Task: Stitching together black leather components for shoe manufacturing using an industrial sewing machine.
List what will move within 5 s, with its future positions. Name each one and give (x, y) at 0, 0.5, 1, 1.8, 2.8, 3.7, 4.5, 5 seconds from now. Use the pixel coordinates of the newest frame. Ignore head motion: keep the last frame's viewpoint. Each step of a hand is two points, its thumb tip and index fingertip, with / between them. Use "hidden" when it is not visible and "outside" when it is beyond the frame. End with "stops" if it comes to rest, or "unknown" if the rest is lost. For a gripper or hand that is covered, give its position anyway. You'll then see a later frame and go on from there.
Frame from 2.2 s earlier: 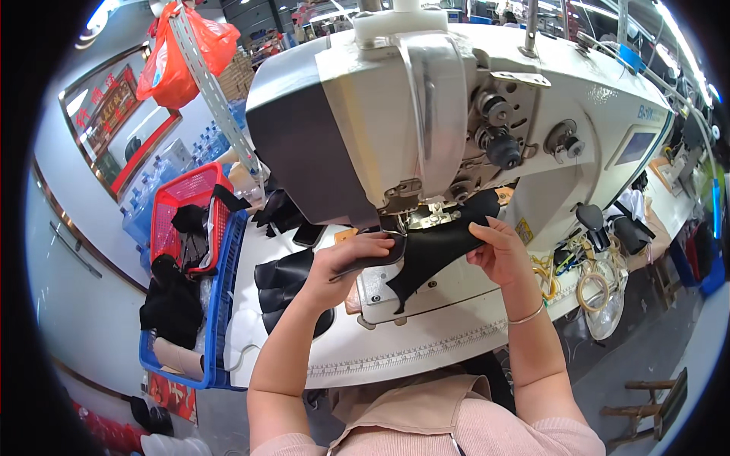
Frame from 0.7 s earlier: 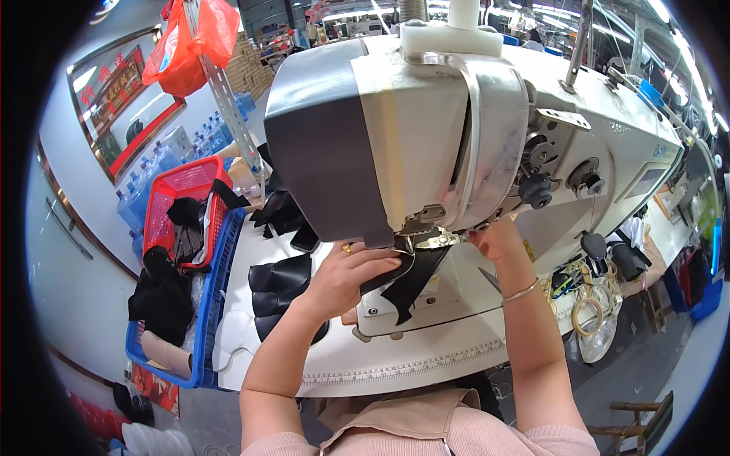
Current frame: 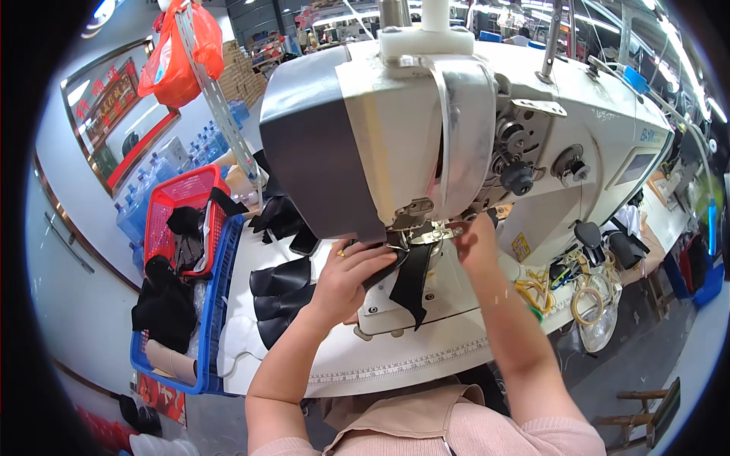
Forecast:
black leather shoe upper: (408, 274) (415, 276) (414, 270) (417, 266) (419, 250) (410, 241) (333, 327) (363, 346)
left hand: (361, 274)/(390, 259) (380, 278)/(397, 264) (385, 280)/(394, 268) (390, 280)/(397, 274) (391, 265)/(397, 259) (332, 224)/(362, 215) (338, 368)/(335, 345) (362, 400)/(370, 380)
right hand: (473, 207)/(464, 217) (434, 297)/(431, 293) (432, 299)/(430, 290) (446, 288)/(444, 289) (455, 249)/(452, 249) (461, 237)/(460, 229) (385, 310)/(376, 291) (449, 309)/(459, 275)

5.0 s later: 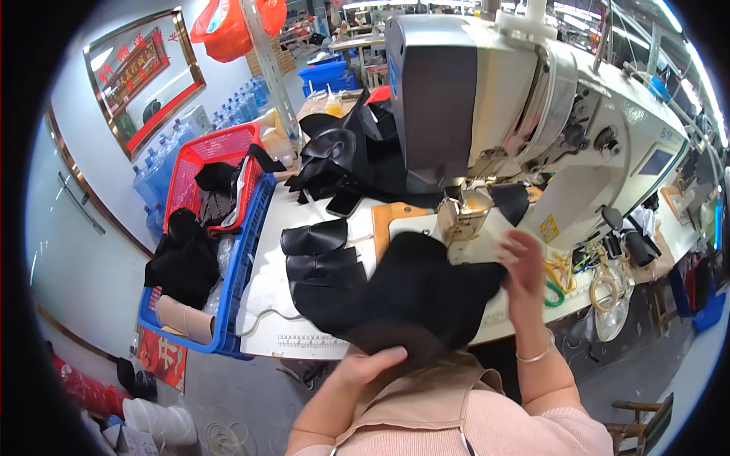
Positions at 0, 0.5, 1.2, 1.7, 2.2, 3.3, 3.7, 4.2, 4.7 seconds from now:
black leather shoe upper: (411, 299) (502, 326) (475, 262) (475, 260) (473, 260) (466, 266) (470, 260) (474, 255) (477, 244)
left hand: (403, 356)/(415, 335) (485, 323)/(488, 316) (446, 222)/(440, 216) (446, 225)/(441, 212) (450, 220)/(444, 205) (443, 236)/(444, 214) (444, 229)/(441, 197) (443, 220)/(441, 192) (443, 214)/(436, 192)
right hand: (496, 266)/(505, 237) (527, 292)/(523, 274) (478, 206)/(480, 177) (476, 213)/(479, 171) (479, 209)/(479, 179) (530, 269)/(526, 255) (536, 260)/(531, 246) (540, 240)/(536, 227) (542, 213)/(536, 207)

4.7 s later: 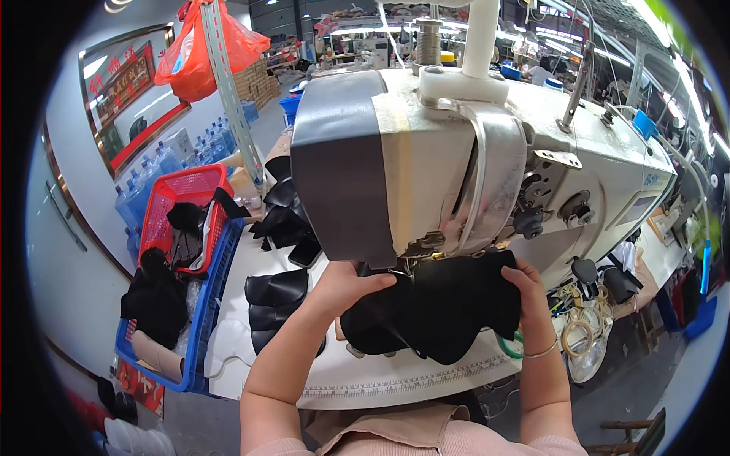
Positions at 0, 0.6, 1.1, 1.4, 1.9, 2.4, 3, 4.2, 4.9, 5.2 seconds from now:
black leather shoe upper: (431, 306) (432, 305) (436, 298) (435, 295) (426, 300) (424, 299) (416, 307) (404, 302) (403, 296) (399, 295)
left hand: (393, 279)/(389, 253) (391, 283)/(389, 254) (391, 279)/(386, 254) (390, 280)/(385, 258) (387, 294)/(384, 267) (389, 287)/(382, 262) (385, 291)/(388, 275) (388, 290)/(389, 274) (387, 278)/(383, 265) (386, 270)/(380, 254)
right hand: (505, 269)/(500, 263) (458, 341)/(457, 315) (464, 312)/(469, 284) (474, 295)/(469, 273) (457, 316)/(459, 294) (464, 293)/(464, 275) (466, 285)/(461, 276) (443, 314)/(436, 307) (461, 277)/(452, 270) (460, 266)/(451, 259)

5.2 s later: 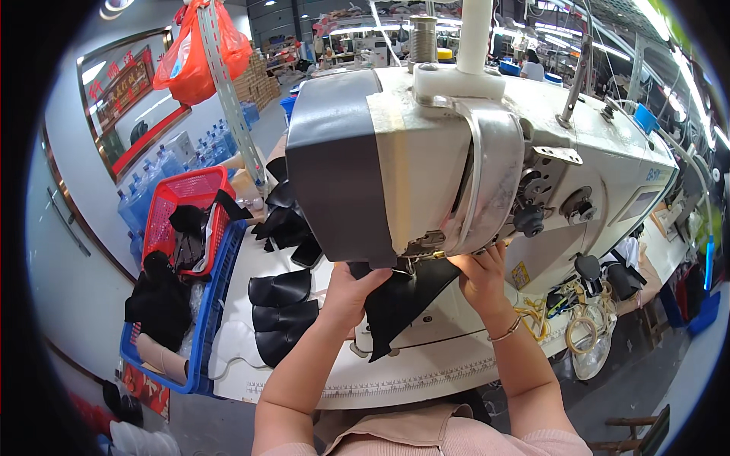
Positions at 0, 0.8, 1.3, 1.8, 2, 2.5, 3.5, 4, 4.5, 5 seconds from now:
black leather shoe upper: (401, 294) (397, 297) (393, 295) (393, 294) (394, 294) (372, 282) (350, 272) (330, 271) (315, 280) (321, 325)
left hand: (388, 269)/(382, 254) (382, 267)/(378, 255) (378, 270)/(374, 258) (379, 275)/(374, 265) (378, 278)/(372, 269) (382, 293)/(381, 283) (382, 276)/(381, 271) (378, 258)/(376, 250) (330, 254)/(346, 245) (302, 371)/(314, 346)
right hand: (462, 265)/(453, 257) (440, 288)/(433, 276) (437, 300)/(425, 287) (439, 296)/(428, 282) (441, 305)/(430, 292) (440, 322)/(435, 318) (445, 296)/(441, 290) (447, 277)/(434, 269) (451, 315)/(447, 305) (424, 333)/(388, 337)

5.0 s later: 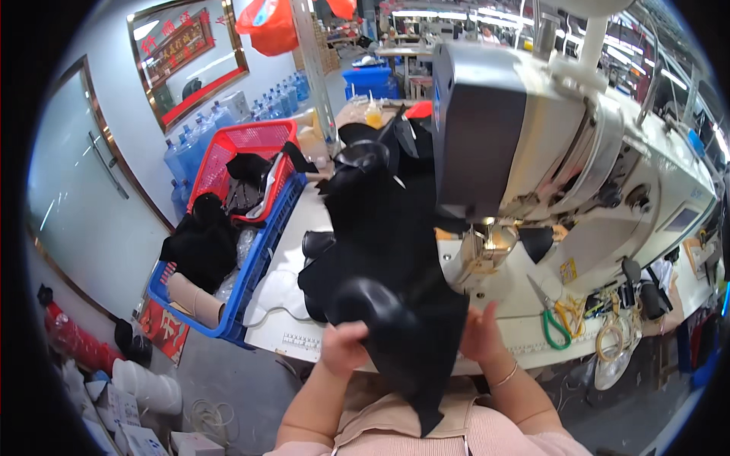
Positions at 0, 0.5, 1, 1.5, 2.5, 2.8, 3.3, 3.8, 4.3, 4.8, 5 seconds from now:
black leather shoe upper: (388, 279) (406, 324) (414, 323) (412, 325) (471, 343) (470, 342) (469, 342) stops
left hand: (358, 325)/(375, 301) (375, 356)/(400, 346) (386, 362)/(409, 349) (388, 364)/(411, 350) (445, 313)/(446, 280) (444, 314)/(447, 287) stops
right hand: (482, 304)/(445, 304) (479, 339)/(483, 317) (489, 335)/(490, 318) (488, 332)/(497, 312) (492, 311)/(480, 307) (492, 310)/(479, 308) (491, 307)/(475, 306) (489, 303)/(470, 306) stops

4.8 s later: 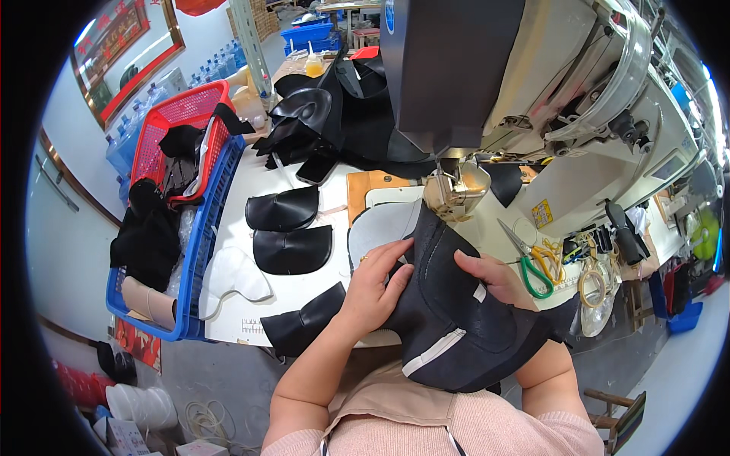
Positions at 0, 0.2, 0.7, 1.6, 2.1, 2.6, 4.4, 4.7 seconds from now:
black leather shoe upper: (443, 303) (442, 303) (437, 290) (460, 279) (456, 299) (362, 253) hidden hidden
curved black leather piece: (298, 326) (298, 326) (298, 326) (298, 326) (277, 340) (291, 388) hidden hidden
black thread tension knob: (623, 128) (623, 128) (623, 128) (611, 118) (599, 112) (594, 123) hidden hidden
right hand: (464, 250)/(440, 261) (464, 250)/(439, 259) (578, 172)/(629, 151) (591, 132)/(627, 116) (588, 131)/(624, 115) (566, 282)/(570, 278) (338, 363)/(313, 356) (250, 342)/(213, 331)

